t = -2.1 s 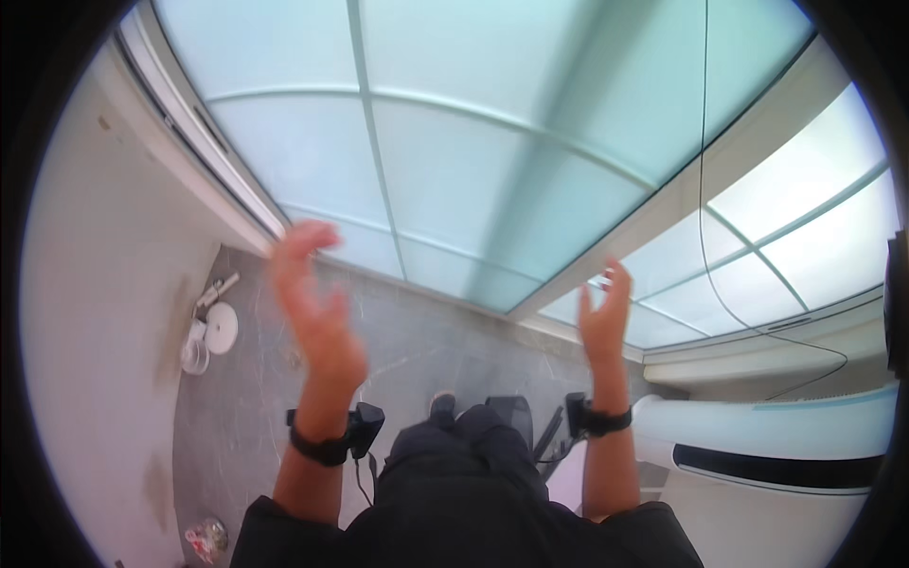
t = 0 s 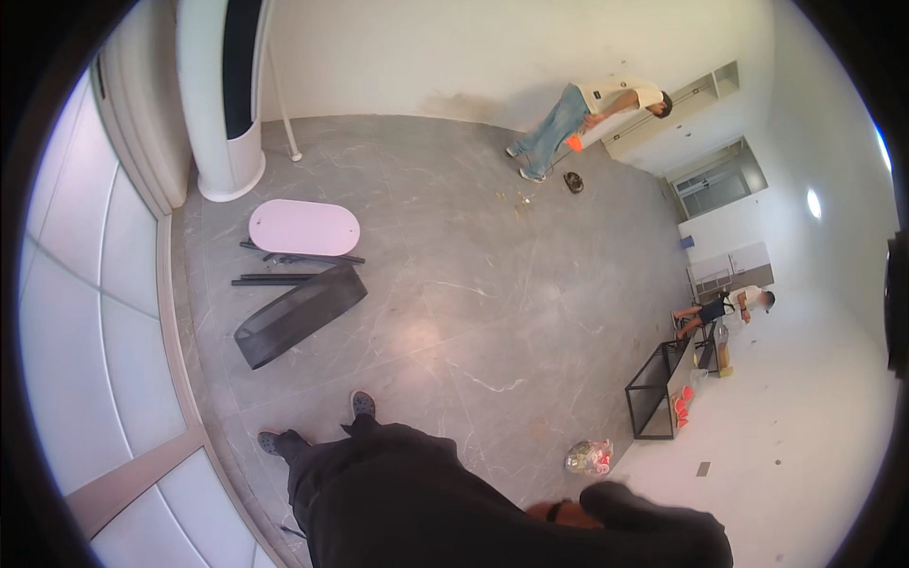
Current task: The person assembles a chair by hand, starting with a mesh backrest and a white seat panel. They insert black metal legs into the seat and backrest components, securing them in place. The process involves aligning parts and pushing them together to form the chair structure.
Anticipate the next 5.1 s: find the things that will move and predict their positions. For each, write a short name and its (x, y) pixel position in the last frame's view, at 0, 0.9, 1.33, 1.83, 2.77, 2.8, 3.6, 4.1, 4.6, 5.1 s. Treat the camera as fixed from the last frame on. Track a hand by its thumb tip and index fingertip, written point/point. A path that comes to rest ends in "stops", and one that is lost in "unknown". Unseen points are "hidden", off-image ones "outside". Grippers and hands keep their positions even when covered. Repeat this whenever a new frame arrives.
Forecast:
black oval mesh basket frame: (300, 315) (300, 315) (300, 315) (288, 325) (303, 333) (304, 339) (363, 212) (428, 169) (456, 141) (409, 169)
left hand: (293, 527)/(302, 527) outside (302, 511)/(313, 526) (269, 359)/(247, 326) (253, 329)/(251, 358) (247, 325)/(247, 357) (230, 254)/(249, 270) (300, 192)/(319, 202) (359, 151)/(365, 155) (394, 217)/(373, 233)
right hand: (502, 536)/(491, 534) (571, 447)/(569, 451) (497, 320)/(491, 336) (335, 301)/(317, 274) (375, 277)/(376, 271) (388, 270)/(388, 262) (428, 248)/(397, 249) (461, 223)/(457, 206) (495, 199)/(494, 191) (452, 185)/(450, 187)

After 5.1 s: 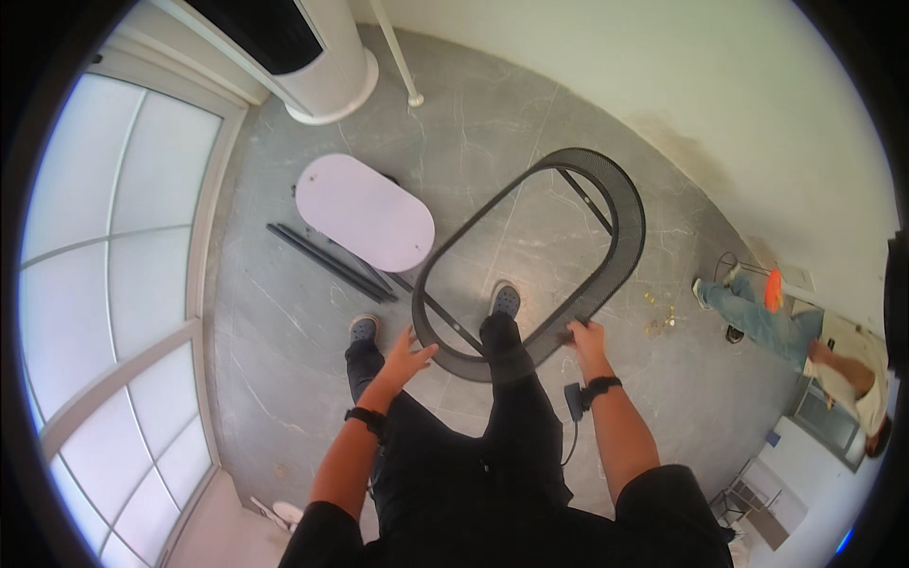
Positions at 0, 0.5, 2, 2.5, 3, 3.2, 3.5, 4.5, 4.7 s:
black oval mesh basket frame: (528, 266) (517, 236) (504, 235) (504, 235) (503, 242) (502, 242) (499, 234) (516, 173) (516, 173)
white oval panel: (365, 213) (365, 213) (365, 213) (365, 213) (365, 213) (372, 221) (372, 218) (428, 233) (459, 165)
left hand: (436, 344)/(415, 327) (411, 426)/(413, 424) (354, 479)/(354, 482) (418, 350)/(408, 338) (399, 288)/(410, 271) (399, 273)/(409, 248) (393, 261)/(404, 242) (439, 268)/(441, 267) (412, 254)/(404, 246)
right hand: (569, 323)/(566, 321) (548, 277)/(549, 280) (642, 387)/(640, 377) (549, 284)/(540, 264) (533, 282)/(521, 278) (530, 286)/(518, 281) (528, 282)/(520, 278) (483, 241)/(472, 233) (522, 188)/(524, 177)

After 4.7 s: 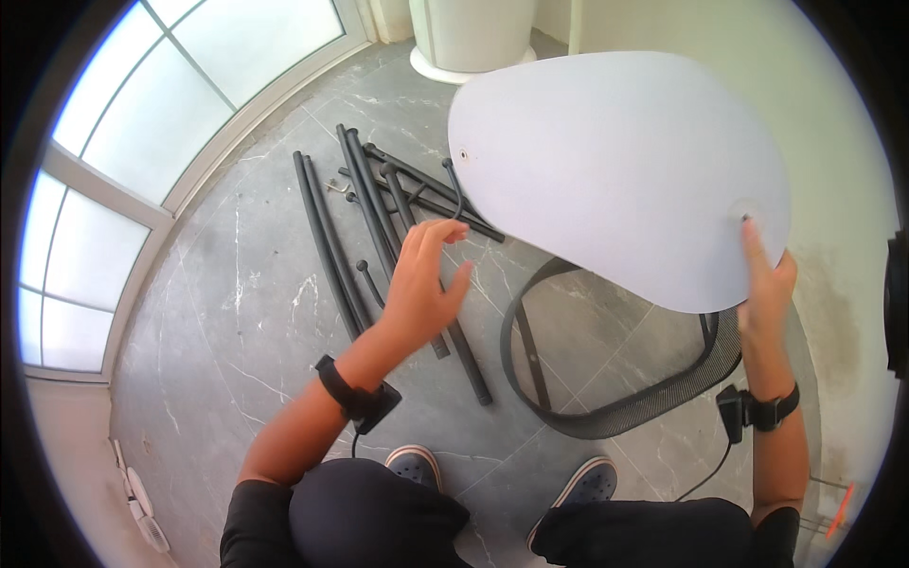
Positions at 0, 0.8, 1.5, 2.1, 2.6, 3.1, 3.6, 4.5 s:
white oval panel: (622, 173) (606, 356) (611, 352) (597, 352) (604, 339) (623, 330) (617, 330) (606, 338)
left hand: (465, 266)/(461, 227) (489, 330)/(502, 314) (513, 397)/(517, 365) (516, 389)/(518, 361) (540, 364)/(543, 343) (524, 370)/(546, 342) (485, 350)/(488, 349) (500, 358)/(496, 330)
right hand: (747, 222)/(742, 215) (750, 342)/(741, 344) (733, 311)/(741, 307) (708, 312)/(713, 306) (691, 322)/(697, 313) (574, 437)/(563, 425) (565, 425)/(556, 410) (575, 446)/(553, 428)

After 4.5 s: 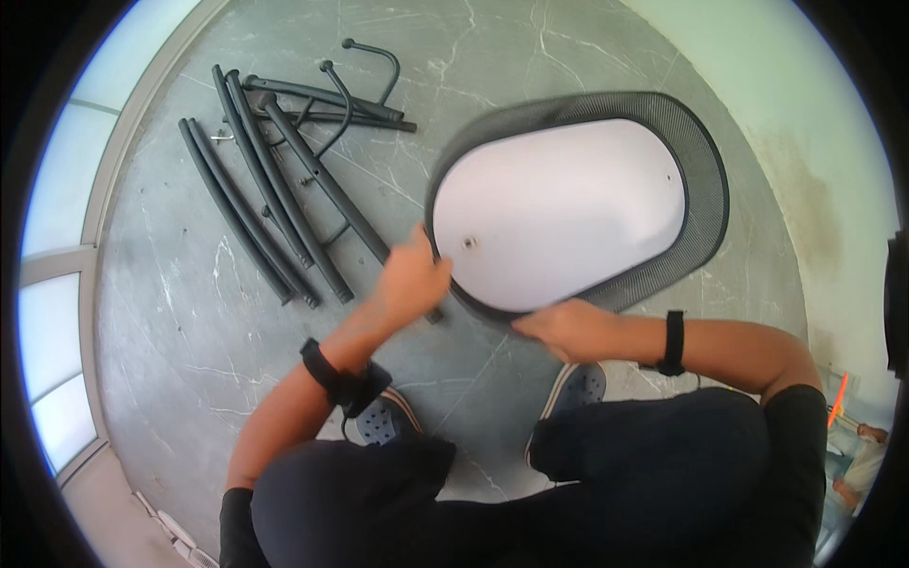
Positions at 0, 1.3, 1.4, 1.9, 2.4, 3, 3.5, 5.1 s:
black oval mesh basket frame: (579, 210) (564, 197) (558, 189) (569, 202) (568, 207) (568, 207) (568, 207) (584, 213)
black metal tube with round end cap: (281, 192) (281, 192) (281, 192) (270, 173) (267, 181) (261, 187) stops
black metal tube: (256, 170) (256, 170) (256, 170) (254, 160) (236, 161) (232, 171) (236, 179) (236, 179)
black metal tube: (244, 220) (244, 220) (244, 220) (244, 220) (231, 209) (227, 215) (223, 233) (223, 233)
small metal screw: hidden (304, 182) (304, 182) (304, 182) (304, 182) (304, 182) (304, 182) (393, 265)
left hand: (439, 258)/(429, 227) (409, 274)/(387, 254) (399, 282)/(378, 263) (336, 275)/(326, 246) (308, 253)/(299, 226) (303, 253)/(297, 231) (312, 207)/(306, 176) (409, 274)/(411, 261)
right hand: (549, 341)/(520, 325) (540, 337)/(531, 323) (527, 330)/(518, 315) (556, 334)/(535, 322) (558, 344)/(533, 323) (553, 343)/(531, 320) (556, 346)/(531, 321) (553, 355)/(550, 345)

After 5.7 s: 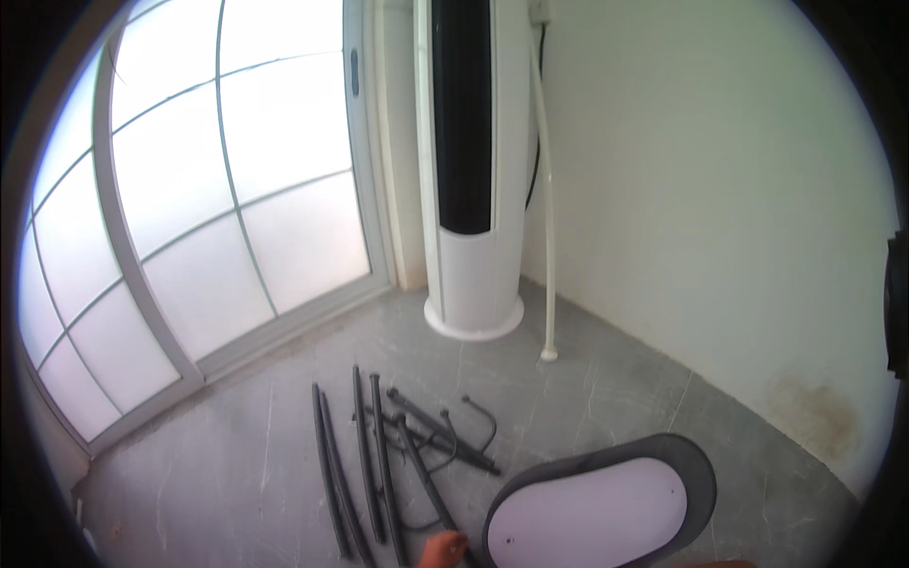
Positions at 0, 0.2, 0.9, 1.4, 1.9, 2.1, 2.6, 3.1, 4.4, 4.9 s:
black oval mesh basket frame: (602, 508) (597, 501) (588, 511) (580, 497) (580, 504) (578, 506) (580, 513) (580, 513) (587, 520) (589, 522)
left hand: (468, 547)/(467, 541) (467, 545)/(465, 538) (469, 556)/(474, 548) (501, 539)/(507, 534) (507, 546)/(512, 538) (509, 548)/(512, 540) (508, 548)/(513, 542) (514, 550)/(518, 543) (494, 541)/(508, 542) (484, 530)/(508, 538)
right hand: outside outside outside outside/(562, 559) outside outside outside outside stops

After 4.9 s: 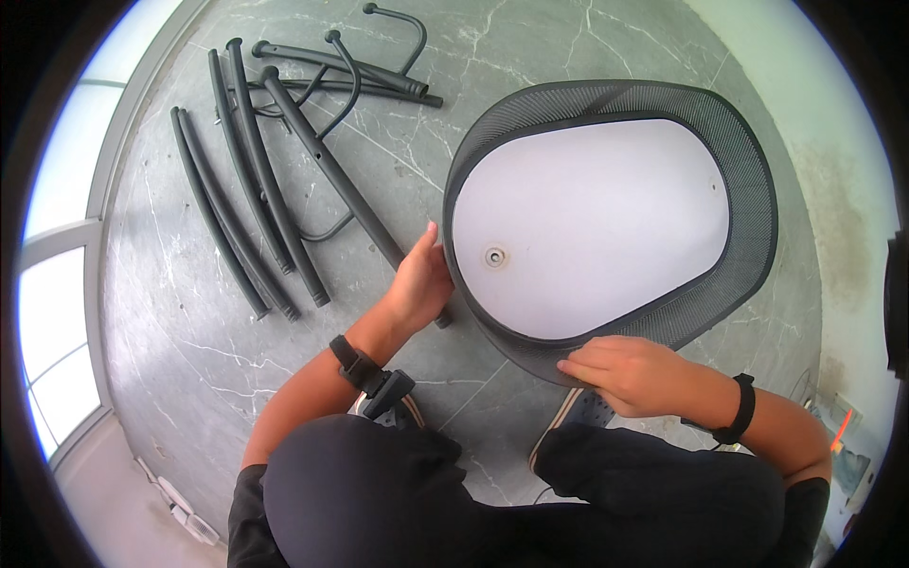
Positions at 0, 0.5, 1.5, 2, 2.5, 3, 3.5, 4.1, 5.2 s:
black oval mesh basket frame: (609, 226) (605, 225) (621, 199) (597, 208) stops
white oval panel: (588, 224) (586, 219) (603, 198) (591, 204) stops
black metal tube with round end cap: (267, 177) (267, 177) (267, 177) (267, 177) (251, 167) (220, 200) (196, 212) stops
black metal tube: (243, 166) (243, 166) (243, 166) (243, 166) (243, 166) (243, 166) (211, 157) (211, 167) (191, 196)
left hand: (436, 222)/(476, 228) (429, 225)/(444, 219) (382, 227)/(392, 200) (299, 206)/(292, 185) (288, 218)/(282, 192) (276, 227)/(262, 209) (263, 211)/(249, 188) (255, 216)/(246, 193) (242, 228)/(225, 208)
right hand: (600, 384)/(567, 363) (578, 370)/(548, 349) (567, 351)/(551, 328) (566, 351)/(548, 328) (568, 352)/(550, 329) (572, 352)/(553, 332) (575, 362)/(554, 337) stops

